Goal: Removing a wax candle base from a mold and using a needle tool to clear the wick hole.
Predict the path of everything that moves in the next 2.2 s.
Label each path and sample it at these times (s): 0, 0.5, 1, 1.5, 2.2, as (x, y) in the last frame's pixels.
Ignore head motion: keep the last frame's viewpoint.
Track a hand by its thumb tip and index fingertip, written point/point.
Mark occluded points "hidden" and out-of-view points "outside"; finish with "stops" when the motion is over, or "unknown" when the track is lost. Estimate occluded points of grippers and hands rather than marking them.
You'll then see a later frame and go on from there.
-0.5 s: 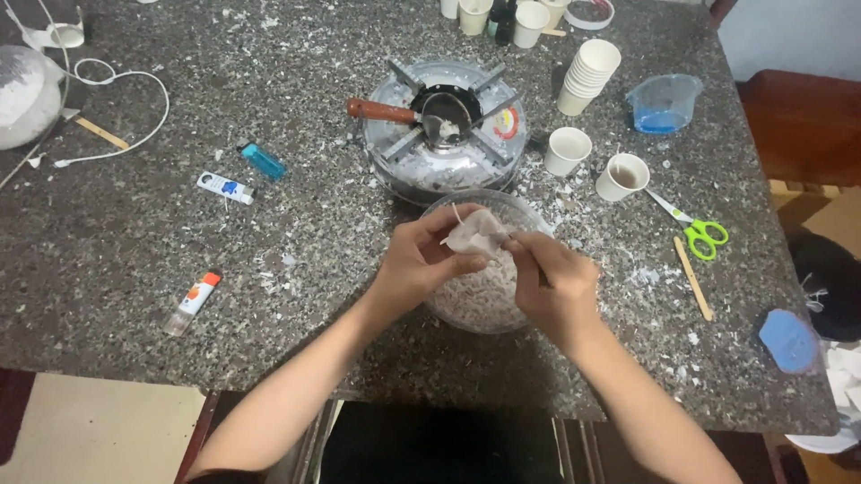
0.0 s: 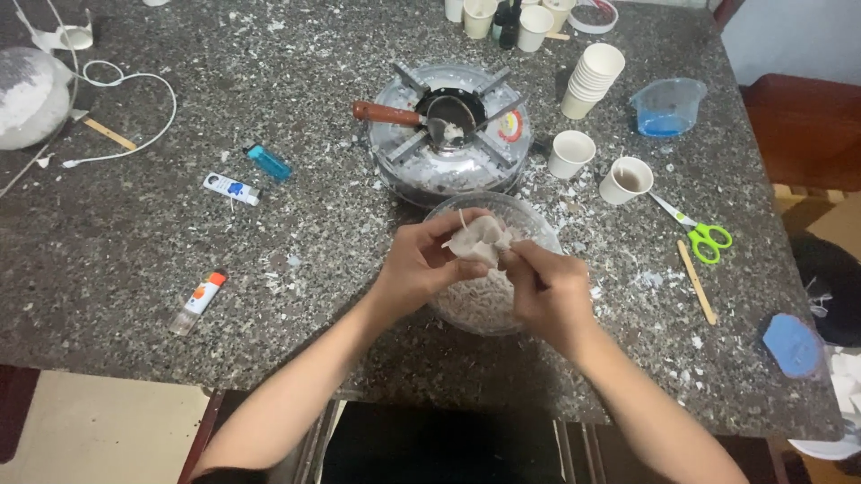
right hand: (505, 254)/(498, 266) (511, 244)/(505, 253) (504, 245)/(500, 255) (509, 243)/(501, 254) (515, 258)/(518, 274)

